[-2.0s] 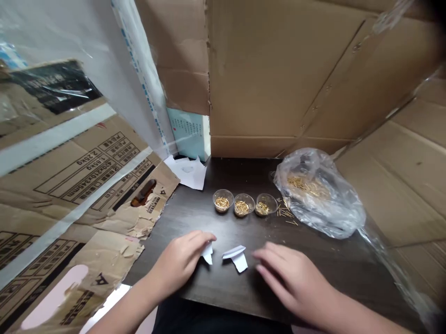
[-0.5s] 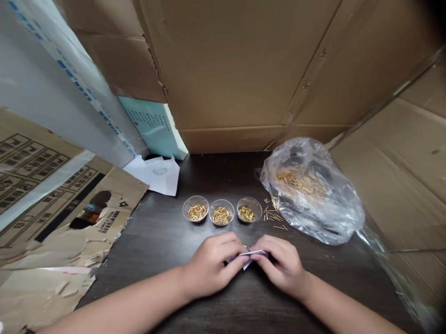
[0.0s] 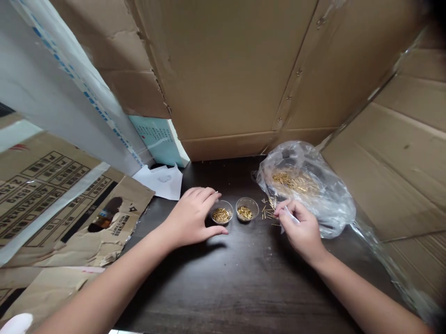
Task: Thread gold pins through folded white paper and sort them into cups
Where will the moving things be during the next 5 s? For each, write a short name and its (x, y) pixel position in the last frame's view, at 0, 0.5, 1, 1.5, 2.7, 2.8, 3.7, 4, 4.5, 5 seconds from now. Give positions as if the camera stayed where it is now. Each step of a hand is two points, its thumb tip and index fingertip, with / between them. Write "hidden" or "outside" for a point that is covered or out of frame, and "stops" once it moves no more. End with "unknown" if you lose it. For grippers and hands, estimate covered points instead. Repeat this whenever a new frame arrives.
folded white paper, pointed scrap: hidden hidden hidden (209, 191) hidden hidden (226, 242) stops
folded white paper piece: (289, 217) (263, 216) (262, 228) (257, 202) hidden hidden hidden (265, 241) (245, 235) (241, 239)
clear cup of gold pins: (221, 213) (227, 205) (231, 201) (231, 201) (248, 198) stops
clear cup of gold pins: (246, 211) (247, 208) (244, 222) (238, 224) (233, 204) stops
left hand: (227, 230)/(221, 197) (234, 215)/(227, 194) (224, 216)/(227, 185) (215, 217)/(215, 184) (241, 230)/(236, 211) (246, 244)/(240, 219) (238, 243)/(242, 241) (241, 235)/(239, 241) (243, 235)/(240, 242) (238, 236)/(237, 244)
right hand: (280, 211)/(287, 220) (248, 218)/(250, 205) (246, 233)/(244, 218) (248, 210)/(237, 185) (251, 196)/(253, 197) (252, 194)/(252, 196) (248, 246)/(246, 245) (263, 253)/(247, 230) (250, 241)/(245, 226) (244, 247)/(237, 231)

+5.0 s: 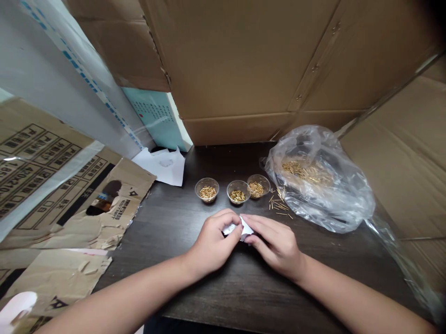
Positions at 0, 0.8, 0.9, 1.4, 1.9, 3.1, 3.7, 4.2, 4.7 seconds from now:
folded white paper, pointed scrap: (232, 229) hidden hidden hidden (232, 234) (244, 227) (251, 228) stops
folded white paper piece: (247, 229) (246, 226) (246, 226) (250, 226) (251, 234) (262, 218) (259, 220) stops
pile of white paper sheets: (163, 165) (163, 165) (163, 165) (163, 165) (163, 165) (163, 165) (156, 158) (162, 160) (151, 159)
left hand: (243, 226)/(242, 234) (239, 229)/(240, 228) (239, 229)/(239, 228) (240, 229)/(242, 230) (245, 231)/(244, 235) (239, 242)/(248, 225) (181, 172)/(174, 163) (160, 158)/(163, 158) (186, 164)/(173, 155)
right hand: (249, 237)/(243, 221) (250, 232)/(244, 226) (251, 231)/(245, 228) (251, 228)/(249, 231) (254, 235)/(247, 229) (260, 222)/(260, 222) (259, 222)/(259, 224) stops

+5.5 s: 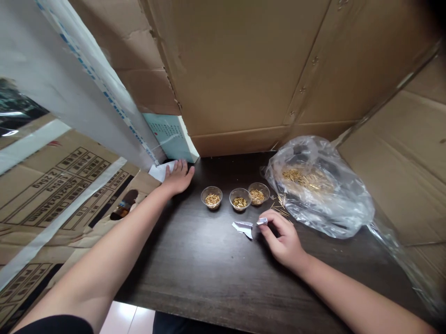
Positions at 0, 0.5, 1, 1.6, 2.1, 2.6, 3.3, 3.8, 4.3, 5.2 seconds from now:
folded white paper piece: (261, 224) (276, 240) (275, 245) (265, 237) (260, 243) (260, 241) (259, 236) stops
pile of white paper sheets: (164, 172) (174, 173) stops
left hand: (193, 167)/(185, 160) (227, 218)/(230, 217) (265, 245)/(271, 245) (258, 235)/(259, 238) (258, 239)/(260, 245) (258, 236)/(259, 247) (256, 235)/(256, 239) (255, 237)/(256, 239) stops
right hand: (261, 224)/(261, 226) (279, 238)/(273, 239) (278, 249)/(272, 246) (271, 242)/(266, 234) (265, 245)/(259, 236) (265, 243)/(261, 236) (265, 239)/(260, 232) (266, 241)/(264, 240) (262, 241)/(260, 239) (263, 240)/(263, 243)

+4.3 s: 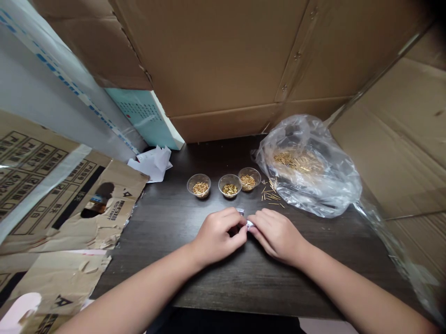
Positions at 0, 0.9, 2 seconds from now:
folded white paper piece: (249, 224) (251, 224) (256, 216)
right hand: (251, 229)/(250, 226) (253, 227)/(253, 230) (258, 217)/(251, 217)

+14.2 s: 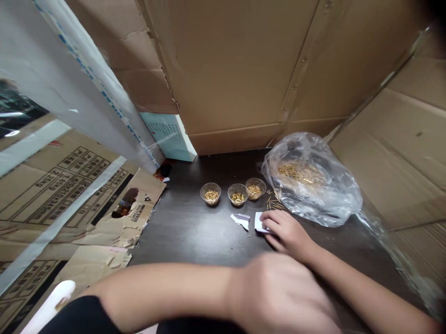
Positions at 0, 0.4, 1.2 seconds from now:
folded white paper piece: (262, 222) (250, 228) (256, 231)
left hand: (325, 327)/(310, 306) (251, 240)/(253, 218) (249, 232)/(240, 232)
right hand: (268, 231)/(265, 229) (257, 231)/(251, 227) (264, 229)/(260, 230)

